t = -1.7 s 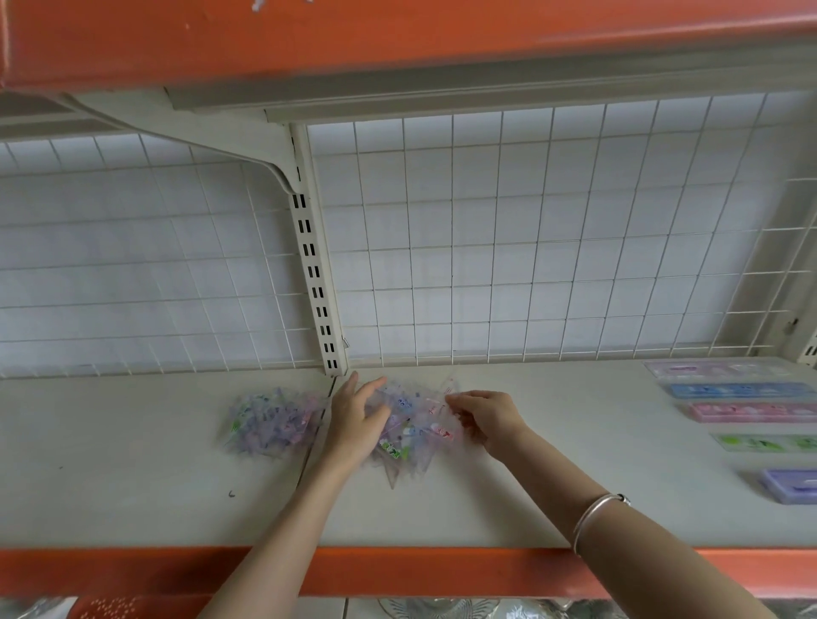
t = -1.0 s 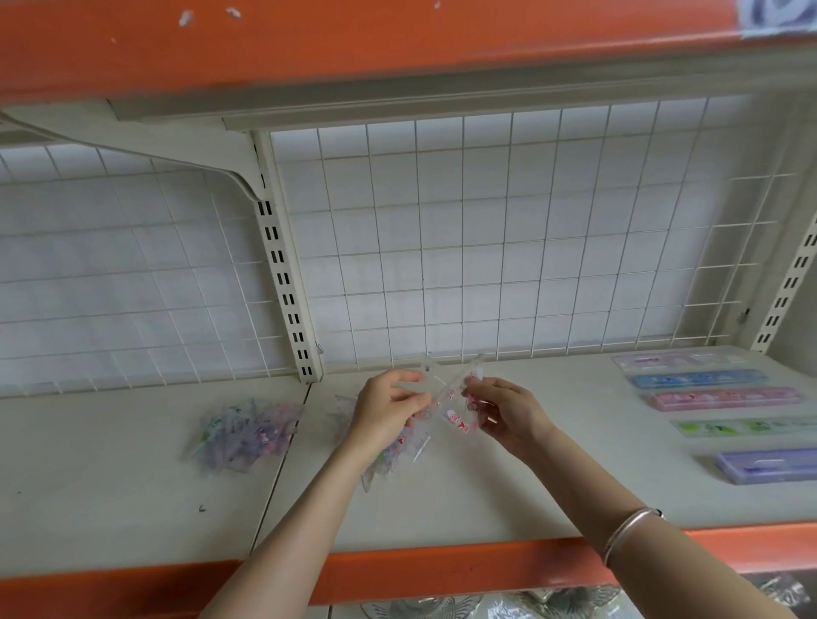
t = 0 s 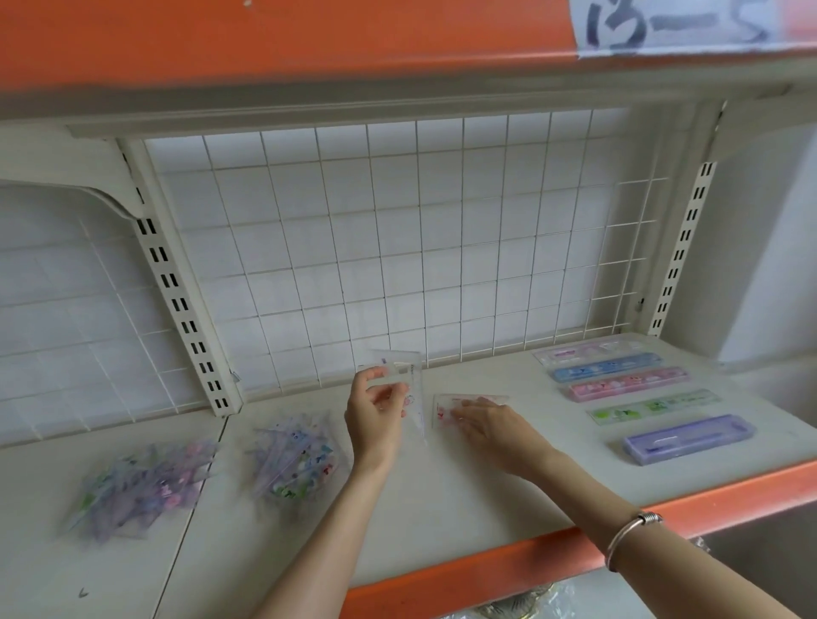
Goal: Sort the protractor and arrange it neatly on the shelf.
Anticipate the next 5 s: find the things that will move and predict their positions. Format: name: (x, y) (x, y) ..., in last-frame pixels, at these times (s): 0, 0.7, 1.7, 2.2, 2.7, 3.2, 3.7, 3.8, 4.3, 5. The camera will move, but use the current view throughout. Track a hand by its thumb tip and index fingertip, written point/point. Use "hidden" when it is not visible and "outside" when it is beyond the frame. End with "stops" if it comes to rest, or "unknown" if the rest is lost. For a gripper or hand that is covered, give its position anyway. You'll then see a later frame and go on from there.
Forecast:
clear set square with pink print: (452, 408) (457, 397) (469, 391) stops
clear set square with purple markings: (405, 375) (406, 395) (410, 387) (436, 409) (492, 435) (496, 437) (509, 443) (509, 443) (497, 447) (497, 447)
left hand: (402, 386)/(389, 373) (397, 400)/(381, 389) (395, 394)/(392, 396) (413, 411)/(411, 395) (420, 432)/(419, 414) (417, 426)/(413, 412) (395, 427)/(389, 416) (393, 425)/(389, 412) (356, 413)/(355, 400) (300, 476)/(286, 417)
right hand: (462, 418)/(452, 413) (463, 410)/(455, 389) (445, 408)/(441, 398) (427, 420)/(431, 384) (505, 446)/(501, 415) (497, 445)/(491, 417) (503, 442)/(498, 414) (508, 443)/(501, 416) (457, 435)/(450, 410) (323, 426)/(327, 417)

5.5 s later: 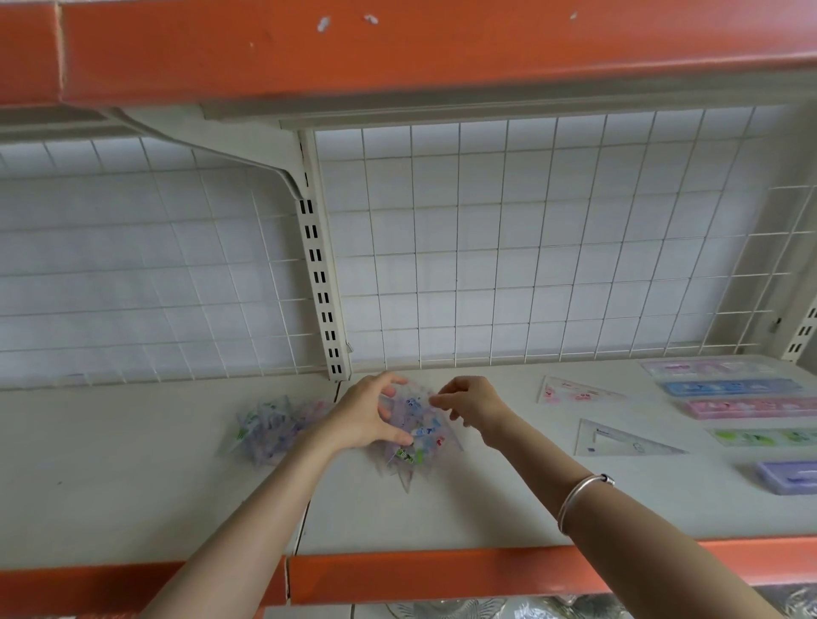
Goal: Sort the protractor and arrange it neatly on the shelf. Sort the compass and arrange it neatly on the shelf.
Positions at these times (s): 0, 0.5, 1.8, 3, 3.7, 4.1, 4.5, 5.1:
clear set square with faint pink tint: (428, 401) (451, 377) (485, 362) (466, 402) (456, 410) (486, 417) stops
clear set square with blue print: hidden hidden hidden hidden hidden hidden (385, 416) (398, 400)
left hand: (412, 444)/(410, 381) (441, 412)/(434, 364) (454, 366)/(444, 365) (415, 426)/(415, 403) (415, 426)/(415, 400) (390, 379)/(388, 370) (352, 392)/(357, 374) (372, 378)/(352, 347)
right hand: (431, 402)/(441, 403) (471, 375)/(483, 376) (477, 383)/(477, 352) (489, 399)/(476, 385) (480, 402)/(460, 400) (457, 397)/(443, 387) (377, 419)/(403, 412) (405, 408)/(412, 407)

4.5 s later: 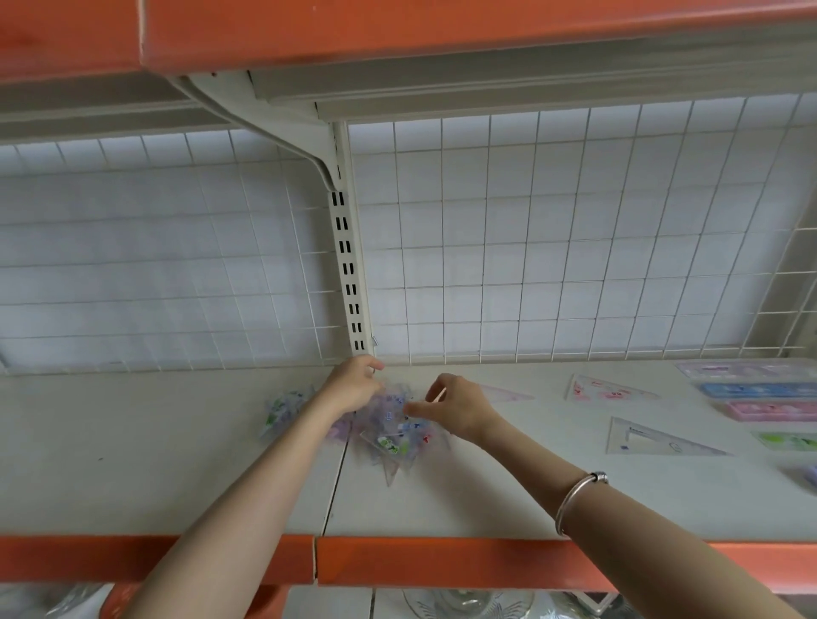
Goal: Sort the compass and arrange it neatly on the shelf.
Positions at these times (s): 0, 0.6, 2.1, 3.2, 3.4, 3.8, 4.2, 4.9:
clear set square with blue print: (411, 406) (424, 390) (516, 338) (496, 387) (502, 415) (496, 444) (495, 445) (503, 446)
clear set square with purple markings: hidden hidden (487, 375) (473, 371) (464, 351) (468, 358) (476, 361) (498, 366)
left hand: (377, 383)/(382, 366) (399, 369)/(378, 338) (470, 365)/(469, 366) (465, 353)/(467, 359) (433, 352)/(441, 340) (434, 362)/(442, 345) (443, 364)/(453, 347) (463, 368)/(471, 358)
right hand: (403, 408)/(429, 403) (431, 398)/(439, 398) (526, 365)/(535, 363) (518, 402)/(519, 370) (532, 431)/(531, 402) (531, 457)/(529, 435) (532, 455)/(529, 436) (529, 381)/(544, 372)

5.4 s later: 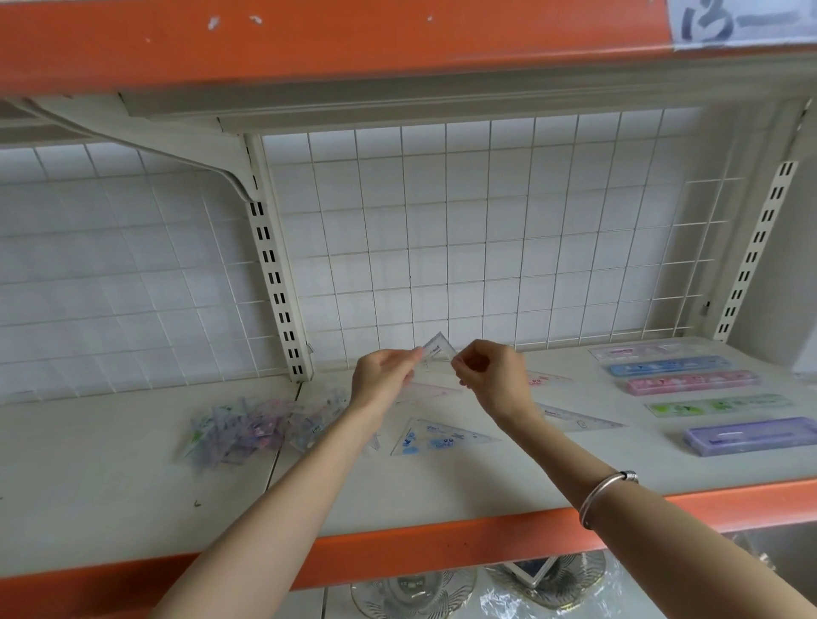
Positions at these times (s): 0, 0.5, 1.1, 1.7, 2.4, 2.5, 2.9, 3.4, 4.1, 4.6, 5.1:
clear set square with purple markings: (435, 351) (436, 344) (455, 368) (471, 373) (546, 402) (550, 406) (551, 413) (545, 416) (563, 418) stops
clear set square with green print: hidden hidden hidden hidden hidden hidden hidden hidden (328, 445) (324, 441) (329, 392)
left hand: (420, 348)/(417, 357) (421, 357)/(427, 356) (397, 376)/(412, 371) (384, 392)/(416, 385) (494, 399)/(498, 381) (511, 402)/(510, 380) (536, 431)/(527, 398) (525, 421)/(514, 395) (355, 415)/(341, 387) (343, 437)/(328, 383) (325, 395)/(324, 370)
right hand: (459, 363)/(458, 370) (440, 394)/(436, 356) (463, 384)/(467, 353) (476, 391)/(479, 356) (560, 419)/(552, 386) (567, 426)/(557, 396) (572, 433)/(560, 409) (544, 410)/(537, 388) (383, 410)/(384, 398) (363, 420)/(362, 407) (370, 408)/(370, 398)

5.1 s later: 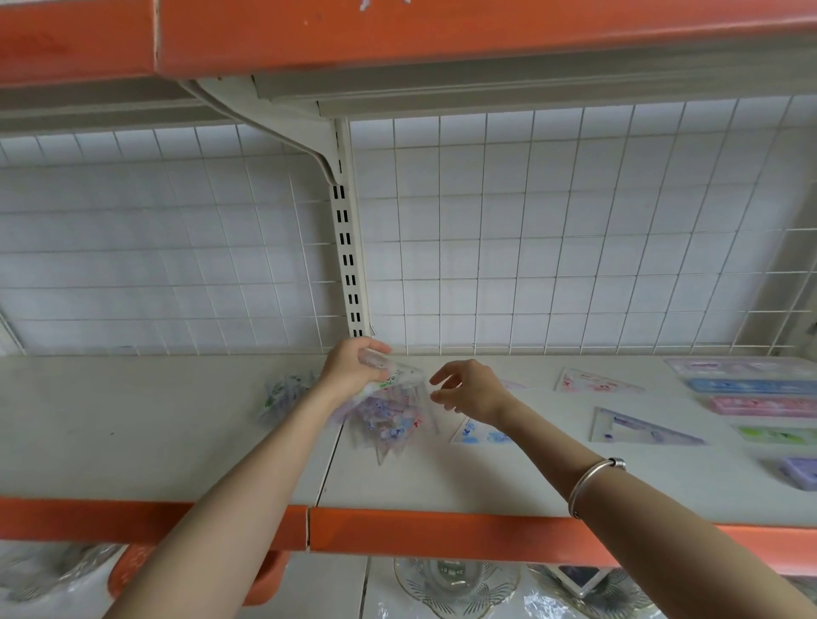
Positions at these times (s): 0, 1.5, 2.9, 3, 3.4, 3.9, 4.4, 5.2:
clear set square with green print: (393, 374) (449, 395) (510, 492) stops
clear set square with purple markings: hidden (409, 414) (471, 414) (491, 408) (503, 390) (512, 400) (519, 394) (624, 421)
left hand: (389, 377)/(390, 352) (437, 384)/(433, 379) (469, 375)/(469, 363) (471, 374)/(469, 359) (473, 372)/(475, 356) (483, 381)/(485, 371) (486, 389)/(493, 378) (518, 390)/(512, 380)
right hand: (433, 394)/(432, 384) (461, 412)/(458, 374) (518, 466)/(519, 451) (518, 431)/(519, 422) (503, 420)/(504, 376) (521, 415)/(512, 379) (524, 397)/(522, 383) (623, 430)/(617, 398)

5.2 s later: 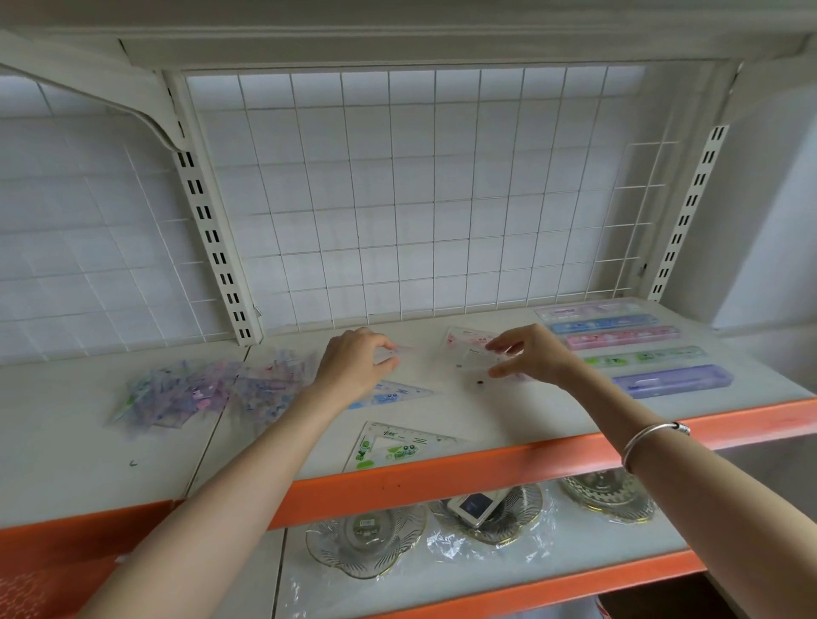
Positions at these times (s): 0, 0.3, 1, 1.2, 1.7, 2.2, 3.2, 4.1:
clear pale set square: hidden hidden hidden hidden hidden (278, 378) (302, 324) (306, 329)
left hand: (396, 351)/(393, 343) (402, 355)/(397, 345) (379, 354)/(376, 343) (339, 358)/(340, 347) (284, 406)/(276, 375) (282, 434)/(276, 377) (296, 357)/(294, 330) (264, 435)/(275, 380)
right hand: (490, 375)/(487, 348) (504, 384)/(500, 358) (483, 371)/(476, 344) (419, 362)/(414, 344) (318, 382)/(315, 366) (290, 392)/(292, 380) (302, 326)/(287, 315) (327, 329)/(316, 330)

